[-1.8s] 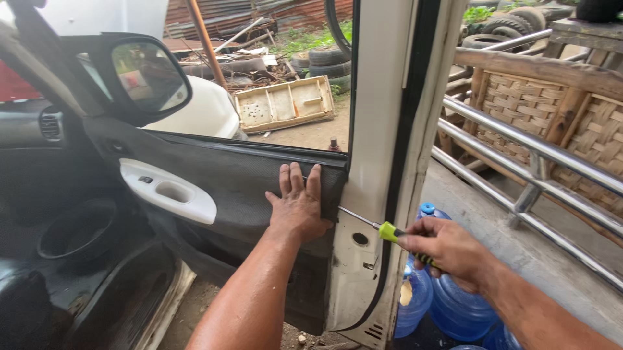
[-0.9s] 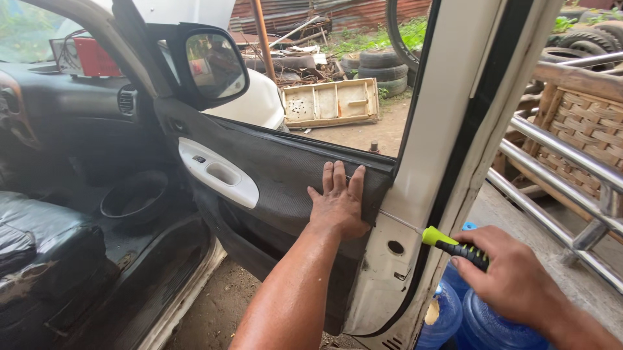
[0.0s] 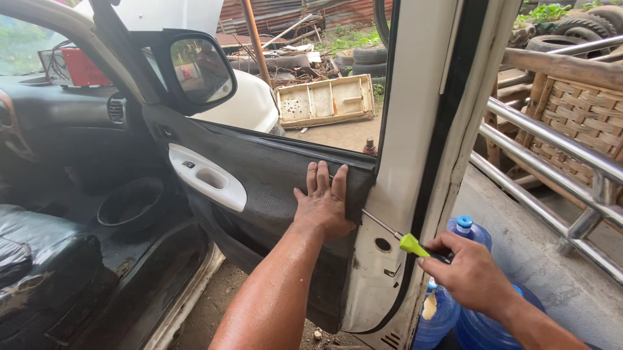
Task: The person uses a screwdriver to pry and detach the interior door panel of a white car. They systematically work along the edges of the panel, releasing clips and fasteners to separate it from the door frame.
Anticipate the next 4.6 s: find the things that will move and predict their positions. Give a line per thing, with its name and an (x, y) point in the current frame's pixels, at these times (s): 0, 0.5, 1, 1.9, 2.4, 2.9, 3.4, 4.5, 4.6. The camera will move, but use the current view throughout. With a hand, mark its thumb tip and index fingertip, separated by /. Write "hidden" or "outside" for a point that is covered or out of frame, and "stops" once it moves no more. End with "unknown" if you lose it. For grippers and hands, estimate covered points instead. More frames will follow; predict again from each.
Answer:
green and black screwdriver: (411, 244) (417, 244) (416, 240) (425, 247) (353, 218) (139, 289) (20, 271) outside outside
small black cloth: hidden hidden hidden hidden (13, 286) (13, 286) (13, 286) (52, 250) (57, 259)
left hand: (355, 227)/(343, 164) (359, 229)/(348, 166) (358, 227)/(347, 165) (354, 223)/(343, 168) (368, 232)/(373, 228) (146, 300)/(156, 287) (29, 275)/(28, 269) outside outside
right hand: (425, 263)/(433, 260) (444, 278)/(441, 251) (436, 247)/(432, 245) (436, 271)/(433, 253) (360, 246)/(351, 218) (179, 297)/(184, 272) (107, 260)/(118, 241) (51, 254)/(52, 238) (54, 263)/(50, 247)

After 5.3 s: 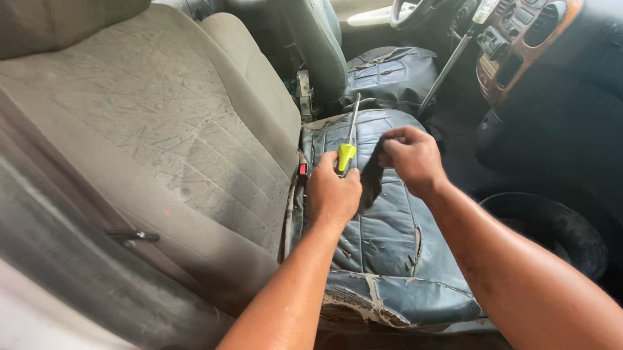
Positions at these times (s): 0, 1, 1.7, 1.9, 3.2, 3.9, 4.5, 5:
green and black screwdriver: (347, 154) (437, 173) outside outside outside outside outside outside
small black cloth: (372, 177) (375, 192) (375, 192) (375, 192) hidden hidden hidden hidden
left hand: (355, 169)/(339, 153) (446, 187)/(433, 182) outside outside outside outside outside outside
right hand: (389, 144)/(384, 139) (442, 205)/(443, 200) outside outside unknown

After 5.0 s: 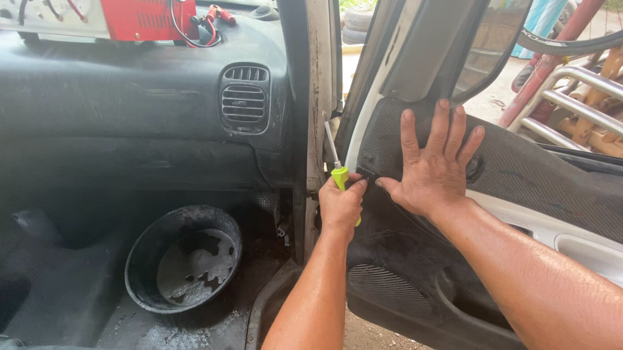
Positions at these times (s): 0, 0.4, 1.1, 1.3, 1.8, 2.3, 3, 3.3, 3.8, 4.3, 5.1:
green and black screwdriver: (340, 175) (338, 174) (339, 173) (338, 175) (337, 175) (340, 176) (338, 177) (338, 176) (354, 172) (329, 178) (338, 157)
white car door with dark interior panel: (555, 228) (555, 230) (553, 227) (557, 226) (554, 229) (557, 230) (554, 228) (552, 225) (543, 222) (532, 219) (516, 216)
left hand: (365, 183)/(360, 179) (363, 179)/(359, 177) (363, 177)/(360, 177) (362, 179)/(360, 177) (364, 177)/(359, 177) (365, 177)/(361, 177) (363, 180)/(361, 179) (363, 178)/(360, 178) (361, 180)/(358, 176) (349, 181)/(346, 179) (363, 160)/(361, 157)
right hand: (382, 185)/(408, 112) (380, 185)/(405, 112) (379, 184)/(405, 110) (374, 187)/(408, 110) (374, 189)/(378, 131) (374, 193)/(376, 137) (375, 191)/(374, 140) (374, 190)/(373, 137) (372, 192)/(372, 137) (380, 179)/(376, 127) (384, 156)/(401, 77)

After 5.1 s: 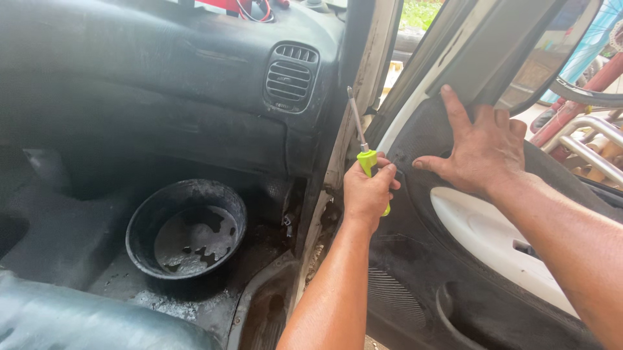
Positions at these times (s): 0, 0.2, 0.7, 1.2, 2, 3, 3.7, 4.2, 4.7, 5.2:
green and black screwdriver: (367, 159) (371, 156) (373, 155) (371, 157) (366, 148) (368, 209) (367, 211) (366, 201) (376, 193) (364, 197)
white car door with dark interior panel: (545, 248) (546, 245) (543, 241) (541, 241) (536, 242) (568, 249) (569, 249) (570, 252) (570, 259) (570, 259)
left hand: (393, 166)/(391, 163) (395, 164)/(391, 159) (397, 161)/(395, 159) (395, 161)/(392, 159) (393, 154)/(385, 151) (371, 223)/(363, 194) (368, 226)/(359, 197) (368, 203)/(361, 178) (385, 223)/(368, 203) (368, 229)/(349, 200)
right hand: (416, 165)/(448, 87) (417, 166)/(448, 89) (410, 166)/(441, 90) (411, 165)/(442, 89) (409, 167)/(435, 93) (405, 165)/(431, 104) (402, 165)/(427, 107) (402, 166)/(426, 106) (373, 179)/(366, 197) (366, 180)/(357, 195)

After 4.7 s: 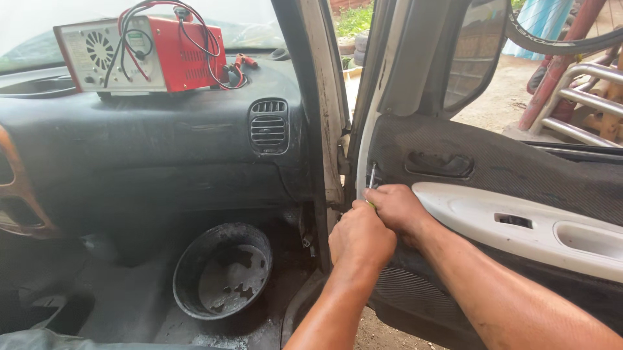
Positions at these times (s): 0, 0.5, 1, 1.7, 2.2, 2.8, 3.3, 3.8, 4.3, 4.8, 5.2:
green and black screwdriver: (370, 204) (361, 210) (358, 206) (358, 203) (359, 209) (356, 210) (361, 205) (360, 206) (351, 225) (346, 205) (401, 168)
white car door with dark interior panel: (557, 222) (557, 222) (557, 222) (557, 222) (557, 222) (557, 222) (557, 222) (557, 222) (537, 240) (556, 232) (556, 232)
left hand: (382, 229)/(364, 214) (370, 238)/(348, 215) (365, 230)/(358, 211) (376, 246)/(360, 203) (370, 241)/(354, 225) (370, 231)/(347, 205) (358, 215)/(365, 216) (372, 243)/(358, 219) (355, 248)/(344, 241) (359, 231)/(341, 212) (351, 195)/(351, 190)
right hand: (365, 191)/(363, 209) (359, 194)/(355, 209) (358, 187)/(350, 202) (364, 187)/(353, 206) (359, 195)/(354, 209) (349, 199)/(345, 216) (362, 182)/(352, 198) (382, 166)/(411, 134) (415, 160)/(436, 129) (365, 197)/(356, 206) (396, 175)/(406, 172)

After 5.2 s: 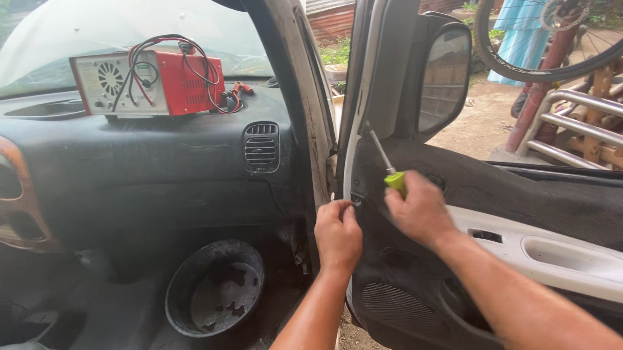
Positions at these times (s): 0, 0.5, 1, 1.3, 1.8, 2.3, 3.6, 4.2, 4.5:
green and black screwdriver: (395, 182) (435, 157) (434, 155) (434, 155) (428, 159) (407, 163) (385, 219) (392, 200) (400, 186)
white car door with dark interior panel: (524, 236) (519, 242) (517, 239) (519, 239) (516, 238) (504, 239) (529, 238) (530, 243) (519, 225)
left hand: (349, 207)/(349, 203) (356, 190)/(356, 186) (358, 188)/(358, 191) (359, 187)/(358, 189) (361, 190)/(359, 191) (365, 189)/(363, 192) (356, 186)/(359, 189) (355, 188)/(351, 189) (362, 181)/(356, 184)
right hand: (390, 189)/(400, 186) (430, 166)/(433, 143) (430, 167)/(436, 153) (430, 167)/(437, 151) (422, 170)/(426, 150) (403, 172)/(403, 148) (379, 228)/(376, 206) (380, 208)/(376, 202) (383, 190)/(388, 195)

